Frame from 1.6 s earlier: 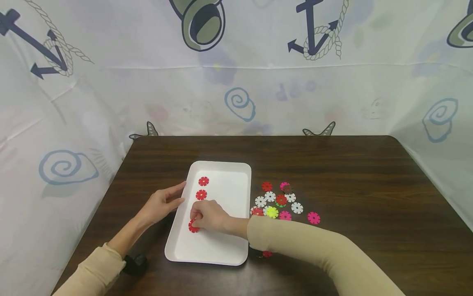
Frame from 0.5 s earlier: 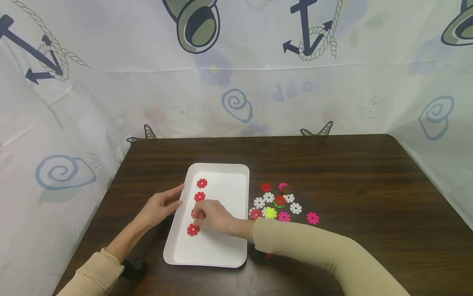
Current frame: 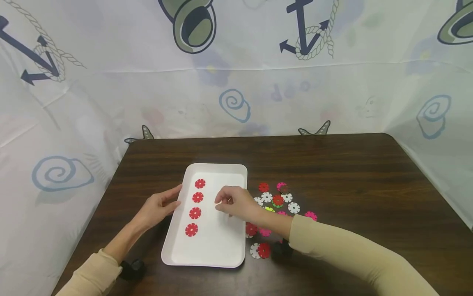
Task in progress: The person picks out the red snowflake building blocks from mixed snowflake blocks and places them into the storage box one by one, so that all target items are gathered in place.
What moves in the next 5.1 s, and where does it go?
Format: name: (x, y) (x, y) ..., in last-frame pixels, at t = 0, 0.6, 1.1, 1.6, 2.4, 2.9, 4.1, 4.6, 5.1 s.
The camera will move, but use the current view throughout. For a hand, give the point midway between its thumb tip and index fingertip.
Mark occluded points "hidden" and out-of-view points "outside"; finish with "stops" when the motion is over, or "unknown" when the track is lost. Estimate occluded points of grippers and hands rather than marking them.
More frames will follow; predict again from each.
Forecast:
right hand: (210, 207) (240, 194) (255, 192) (267, 191) (272, 196) (271, 197) stops

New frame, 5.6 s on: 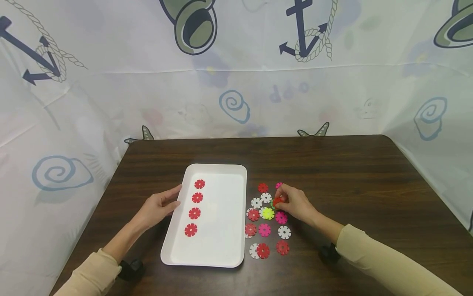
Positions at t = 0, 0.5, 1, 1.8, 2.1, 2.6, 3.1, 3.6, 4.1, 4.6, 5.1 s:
red snowflake block: (279, 201) (274, 196) (253, 197) (209, 227) (201, 233) (190, 244) (188, 246) stops
right hand: (270, 202) (266, 196) (245, 196) (202, 225) (194, 231) (184, 241) (181, 243) stops

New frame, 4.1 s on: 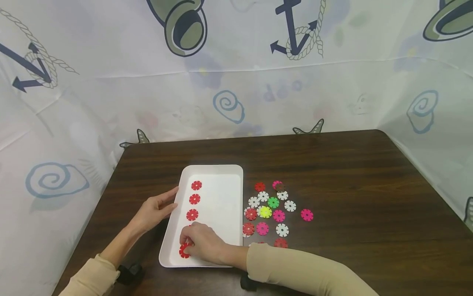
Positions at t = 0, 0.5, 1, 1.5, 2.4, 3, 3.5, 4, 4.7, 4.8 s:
right hand: (177, 248) (177, 248) (178, 247) (180, 241) (233, 209) (260, 216) (271, 229) (272, 241) (272, 245) (272, 245)

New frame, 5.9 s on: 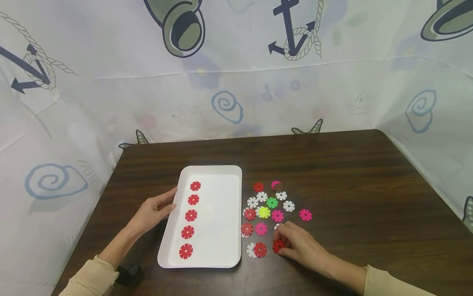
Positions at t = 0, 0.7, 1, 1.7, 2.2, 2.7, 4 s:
red snowflake block: (279, 246) (262, 211) (240, 188) (215, 185) (212, 183) stops
right hand: (270, 248) (254, 210) (232, 188) (207, 184) (204, 182) stops

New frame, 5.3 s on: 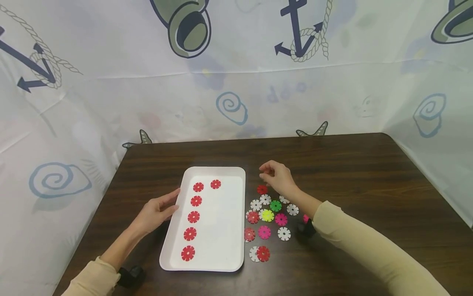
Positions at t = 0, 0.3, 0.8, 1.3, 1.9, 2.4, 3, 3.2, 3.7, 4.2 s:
red snowflake block: (262, 190) (262, 190) (262, 189) (262, 189) (262, 189) (263, 188) (263, 182) (260, 177) (241, 177) (226, 181)
right hand: (254, 173) (256, 180) (255, 187) (255, 189) (255, 188) (254, 188) (255, 182) (251, 178) (233, 178) (216, 183)

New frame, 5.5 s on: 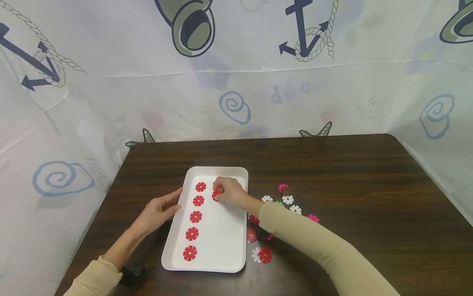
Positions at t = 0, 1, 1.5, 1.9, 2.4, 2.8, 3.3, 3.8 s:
right hand: (209, 195) (209, 195) (209, 195) (209, 194) (209, 193) (212, 189) (230, 185) (246, 195)

